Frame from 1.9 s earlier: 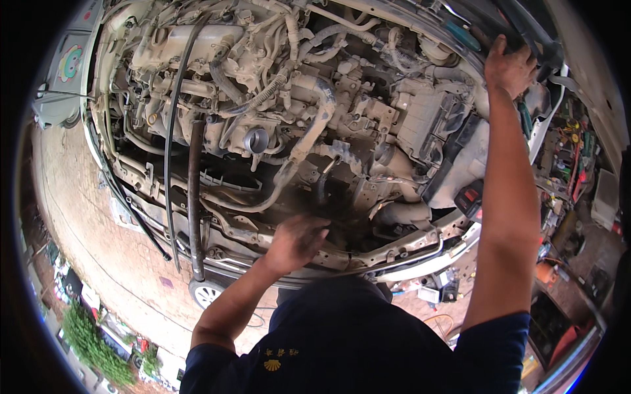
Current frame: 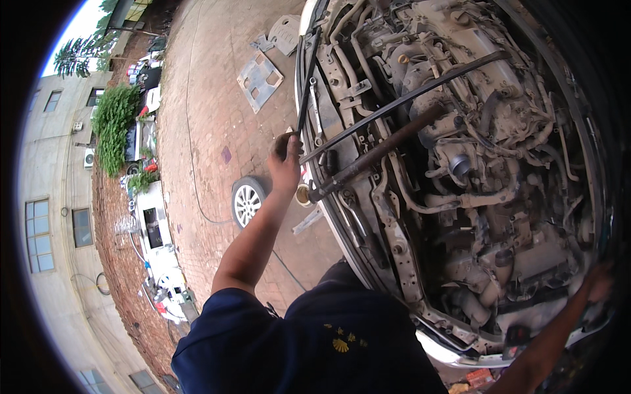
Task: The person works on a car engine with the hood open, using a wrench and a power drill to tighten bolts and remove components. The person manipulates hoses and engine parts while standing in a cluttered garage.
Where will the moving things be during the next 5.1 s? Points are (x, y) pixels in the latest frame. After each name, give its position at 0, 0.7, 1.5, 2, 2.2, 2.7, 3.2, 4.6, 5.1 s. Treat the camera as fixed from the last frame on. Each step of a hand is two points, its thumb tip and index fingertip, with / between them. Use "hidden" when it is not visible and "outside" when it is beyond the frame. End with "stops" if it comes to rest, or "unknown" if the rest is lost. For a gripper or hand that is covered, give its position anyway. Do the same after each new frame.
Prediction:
left hand: (295, 140)/(299, 139) (296, 142)/(295, 140) (325, 156)/(328, 150) (321, 153)/(323, 145) (315, 154)/(316, 144) (275, 190)/(283, 189) (310, 229)/(312, 223) (418, 246)/(434, 214) (402, 253)/(410, 231)

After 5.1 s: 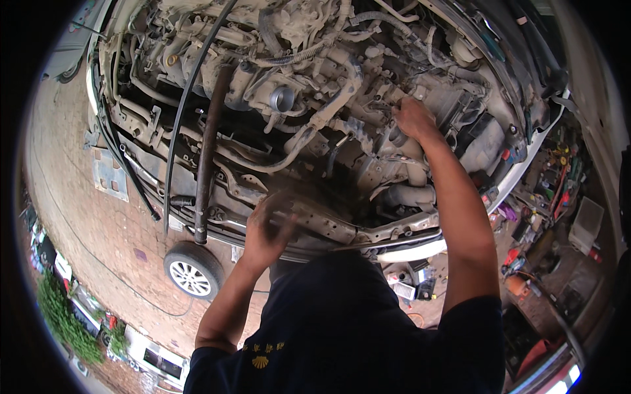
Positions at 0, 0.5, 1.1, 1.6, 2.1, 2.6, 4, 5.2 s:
left hand: (295, 217)/(285, 192) (308, 211)/(304, 188) (309, 215)/(305, 190) (298, 243)/(297, 226) (288, 253)/(290, 238) (284, 262)/(286, 249) (270, 256)/(267, 241) (255, 249)/(251, 237)
right hand: (394, 109)/(402, 110) (403, 108)/(402, 116) (372, 104)/(388, 105) (414, 211)/(427, 192) (405, 271)/(408, 264) (407, 238)/(410, 231) (494, 151)/(493, 150) (488, 218)/(499, 212)

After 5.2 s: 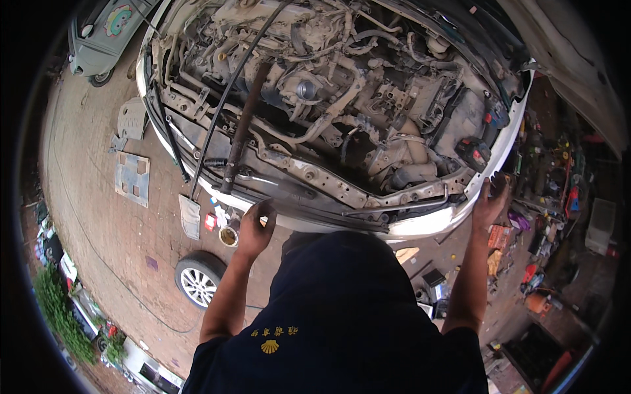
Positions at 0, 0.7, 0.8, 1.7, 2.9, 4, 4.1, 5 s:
left hand: (274, 214)/(271, 202) (269, 186)/(273, 189) (268, 181)/(272, 185) (267, 167)/(269, 172) (331, 214)/(323, 216) (246, 261)/(249, 266) (246, 264)/(250, 268) (298, 232)/(296, 226)
right hand: (487, 179)/(497, 174) (417, 237)/(420, 230) (420, 238)/(423, 233) (423, 242)/(424, 238) (347, 314)/(341, 315) (421, 252)/(421, 252) (421, 252)/(421, 251) (422, 193)/(415, 198)

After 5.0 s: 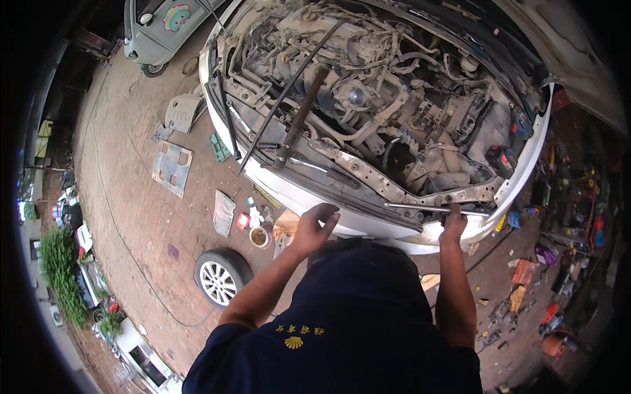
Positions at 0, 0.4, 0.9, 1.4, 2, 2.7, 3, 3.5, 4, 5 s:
long silver L-shaped socket wrench: (436, 209) (432, 185) (420, 136) (416, 134) (420, 131) (417, 125) (401, 107) (398, 87) (398, 84) (398, 106)
left hand: (338, 218)/(336, 213) (390, 210)/(383, 203) (390, 173)/(380, 173) (402, 177)/(395, 180) (409, 172)/(402, 177) (402, 170)/(396, 171) (374, 128)/(366, 125) (370, 91)/(362, 85) (369, 88)/(357, 82) (380, 115)/(361, 119)
right hand: (455, 200)/(448, 205) (431, 176)/(425, 188) (453, 104)/(446, 105) (429, 111)/(427, 110) (433, 105)/(429, 110) (438, 99)/(440, 111) (442, 101)/(438, 108) (451, 102)/(446, 107) (443, 97)/(439, 103) (438, 84)/(435, 87)

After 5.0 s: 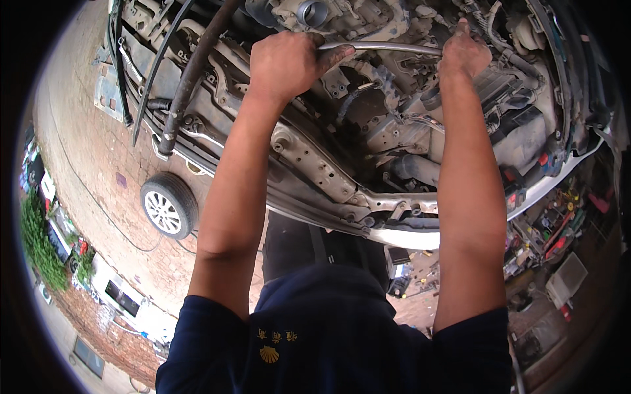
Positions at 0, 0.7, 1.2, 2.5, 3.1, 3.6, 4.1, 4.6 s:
long silver L-shaped socket wrench: (383, 45) (396, 67) (406, 84) (381, 40) (363, 17) (354, 16) (387, 44) (407, 7)
left hand: (345, 53)/(310, 52) (349, 58)/(304, 62) (368, 129)/(350, 131) (342, 84)/(332, 69) (323, 45)/(312, 39) (304, 39)/(300, 32) (354, 84)/(343, 73) (304, 18)/(304, 12)
right hand: (462, 28)/(455, 28) (464, 12)/(462, 25) (451, 6)/(450, 11) outside outside outside outside outside

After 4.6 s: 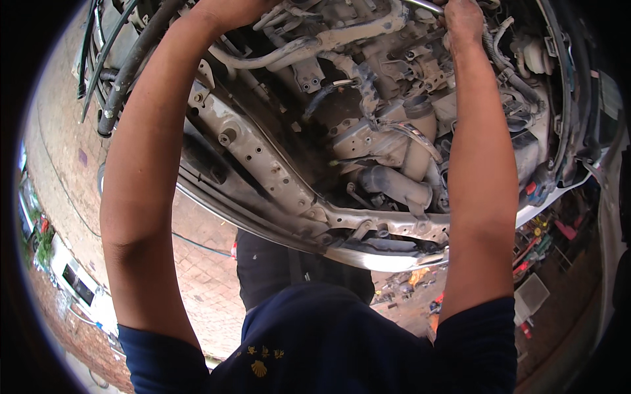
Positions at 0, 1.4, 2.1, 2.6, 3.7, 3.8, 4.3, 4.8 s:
long silver L-shaped socket wrench: (414, 2) (362, 19) (350, 15) (347, 6) (365, 22) (365, 24) (401, 82) (428, 103)
left hand: outside (306, 38)/(263, 50) (305, 28)/(281, 33) (305, 22)/(285, 26) (313, 39)/(269, 55) (313, 44)/(269, 57) (364, 142)/(347, 143) (401, 190)/(393, 162)
right hand: outside outside/(443, 9) outside outside (470, 2)/(458, 12) (471, 3)/(458, 13) outside/(464, 19) outside/(448, 24)

